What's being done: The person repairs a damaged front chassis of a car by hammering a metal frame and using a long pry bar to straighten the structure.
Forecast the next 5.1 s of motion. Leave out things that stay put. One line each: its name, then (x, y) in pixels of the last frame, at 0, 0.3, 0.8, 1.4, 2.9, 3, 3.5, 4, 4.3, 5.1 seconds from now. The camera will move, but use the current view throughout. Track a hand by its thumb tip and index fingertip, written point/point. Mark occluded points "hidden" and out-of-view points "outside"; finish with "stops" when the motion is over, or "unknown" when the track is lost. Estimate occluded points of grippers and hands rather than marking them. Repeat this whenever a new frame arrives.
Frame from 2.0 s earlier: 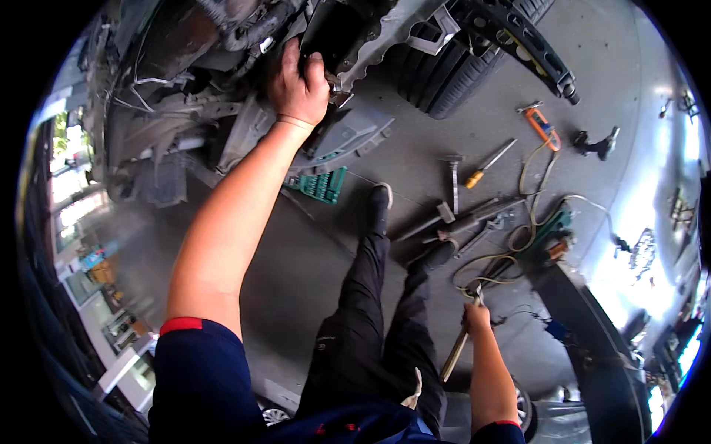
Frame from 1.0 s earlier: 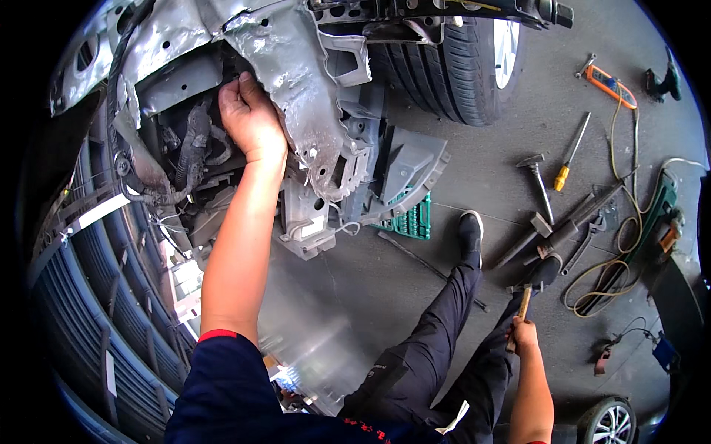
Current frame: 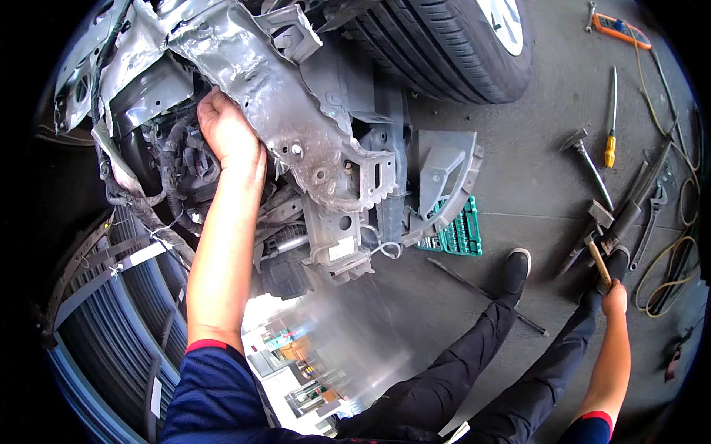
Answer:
flat steel chisel: (635, 186) (635, 186) (635, 186) (635, 186) (634, 177) (627, 177) (623, 187) (590, 212) (270, 140) (211, 106)
left hand: (217, 91)/(232, 83) (217, 93)/(229, 80) (249, 118)/(242, 93) (241, 117)/(230, 106) (220, 169)/(216, 151) (219, 162)/(215, 147) (224, 141)/(233, 127) (266, 122)/(254, 110) (276, 115)/(258, 107) (280, 109)/(267, 101)
right hand: (607, 295)/(610, 284) (587, 308)/(597, 291) (522, 392)/(530, 383) (517, 379)/(520, 375) (626, 188)/(628, 191) (617, 188)/(625, 190) (616, 196)/(624, 191) (583, 226)/(588, 217) (372, 207)/(401, 192) (256, 116)/(291, 122)

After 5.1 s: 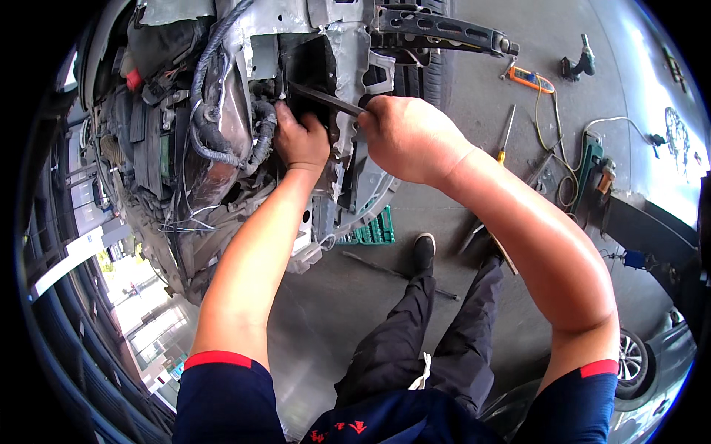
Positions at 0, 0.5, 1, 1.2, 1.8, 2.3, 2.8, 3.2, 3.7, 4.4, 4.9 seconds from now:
wooden-handled body hammer: (501, 250) (501, 250) (501, 250) (501, 250) (501, 250) (498, 242) (505, 243) (517, 209) (547, 227) (585, 251) (519, 182)
flat steel chisel: (339, 104) (339, 108) (344, 110) (337, 111) (371, 127) (294, 121) (357, 78) (356, 55) (375, 45) (387, 41) (381, 34)
left hand: (305, 113)/(285, 102) (304, 112)/(285, 100) (304, 109)/(288, 100) (309, 120)/(283, 104) (398, 115)/(419, 101) (320, 94)/(329, 72) (397, 94)/(406, 84) (405, 79)/(418, 77) (421, 71)/(423, 73) (412, 63)/(417, 62) (419, 63)/(426, 57)
right hand: (373, 127)/(381, 136) (360, 129)/(384, 137) (370, 134)/(386, 129) (362, 119)/(374, 109) (448, 170)/(454, 159) (498, 253)/(501, 249) (495, 245)/(496, 234) (504, 194)/(508, 198) (519, 256)/(532, 217) (558, 270)/(569, 233) (503, 206)/(514, 192)

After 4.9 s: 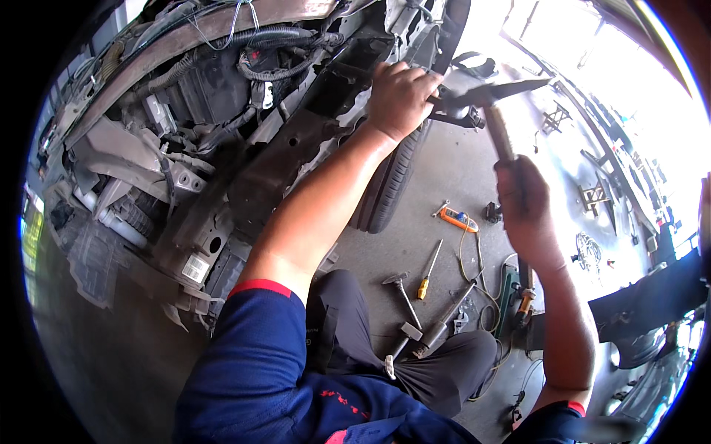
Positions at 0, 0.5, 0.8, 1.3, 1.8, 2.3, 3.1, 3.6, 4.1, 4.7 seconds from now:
wooden-handled body hammer: (508, 161) (504, 156) (485, 156) (467, 167) (506, 172) (469, 293) (417, 343) (397, 345) (399, 330) (396, 333)
flat steel chisel: (394, 89) (390, 73) (385, 83) (382, 83) (398, 98) (447, 266) (426, 335) (422, 348) (418, 341) hidden
long black pry bar: (344, 338) (344, 338) (344, 338) (344, 338) (344, 338) (344, 338) (344, 338) (344, 338) (280, 390) (300, 384)
left hand: (431, 91)/(441, 83) (431, 92)/(440, 75) (435, 105)/(434, 93) (432, 105)/(429, 94) (424, 95)/(429, 90) (455, 308)/(473, 299) (312, 300)/(316, 293) (296, 443)/(295, 442) (298, 413)/(293, 417) (303, 417)/(303, 422)
right hand: (502, 172)/(504, 173) (496, 166)/(502, 158) (481, 173)/(487, 167) (467, 182)/(475, 174) (484, 190)/(495, 181) (471, 264)/(445, 262) (409, 337)/(427, 330) (407, 346)/(409, 345) (409, 328)/(410, 328) (403, 302)/(403, 303)

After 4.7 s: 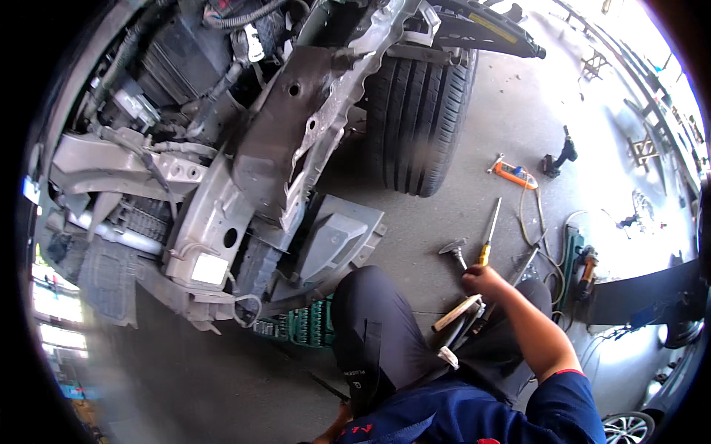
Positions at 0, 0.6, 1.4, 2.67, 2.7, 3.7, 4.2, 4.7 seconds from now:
long black pry bar: (342, 397) (299, 407) (287, 238) (298, 228) (299, 227) (306, 197) (308, 196) (304, 182)
left hand: (355, 403)/(354, 408) outside (334, 443)/(336, 431) (338, 441)/(342, 437) (339, 441)/(343, 437) (340, 432)/(340, 430) (338, 417)/(340, 418) (319, 420)/(316, 414)
right hand: (464, 277)/(464, 278) (413, 363)/(399, 355) (274, 249)/(278, 281) (292, 152)/(290, 189) (291, 152)/(289, 189) (282, 359)/(315, 382) (283, 344)/(309, 367) (289, 282)/(286, 317)

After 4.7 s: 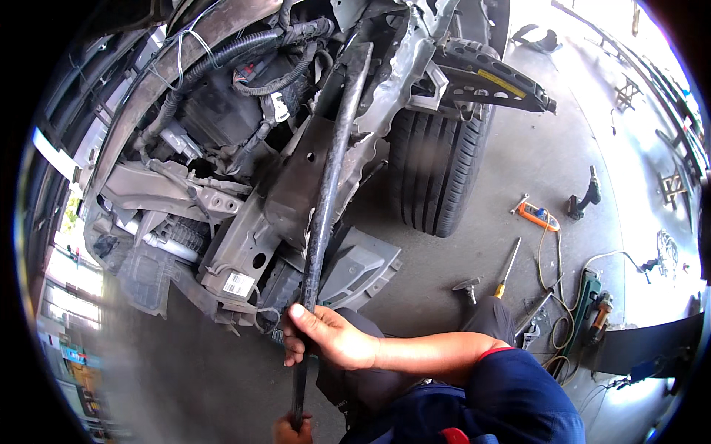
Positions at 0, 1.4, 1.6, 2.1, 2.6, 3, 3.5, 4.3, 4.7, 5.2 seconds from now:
long black pry bar: (321, 222) (318, 215) (318, 206) (324, 212) (329, 220) (324, 255) (340, 262) (317, 275) (314, 278) (300, 274)
left hand: (309, 421)/(308, 416) (318, 421)/(319, 421) (329, 406)/(326, 407) (310, 423)/(313, 422) (323, 442)/(326, 441) outside outside (327, 354)/(323, 348) (324, 347)/(317, 342) (290, 350)/(299, 349)
right hand: (294, 307)/(289, 333) (297, 277)/(307, 309) (301, 281)/(307, 310) (293, 284)/(294, 300) (303, 276)/(307, 297) (282, 324)/(284, 339) outside outside outside outside

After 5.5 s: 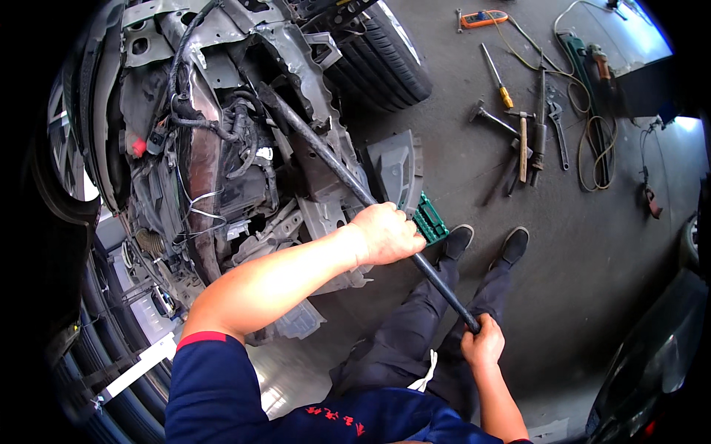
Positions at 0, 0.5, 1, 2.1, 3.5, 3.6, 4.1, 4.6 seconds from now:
long black pry bar: (374, 206) (390, 191) (403, 189) (411, 191) (399, 191) (400, 190) (399, 187) (389, 210)
left hand: (406, 245)/(402, 243) (416, 227)/(416, 222) (420, 217)/(420, 212) (424, 202)/(422, 203) (414, 204)/(413, 205) (415, 204)/(413, 204) (415, 200)/(413, 200) (395, 219)/(398, 218)
right hand: (473, 327)/(478, 325) (481, 300)/(489, 301) (481, 290)/(491, 293) (482, 282)/(489, 283) (470, 287)/(476, 287) (470, 286)/(477, 286) (469, 280)/(476, 280) (456, 309)/(463, 313)

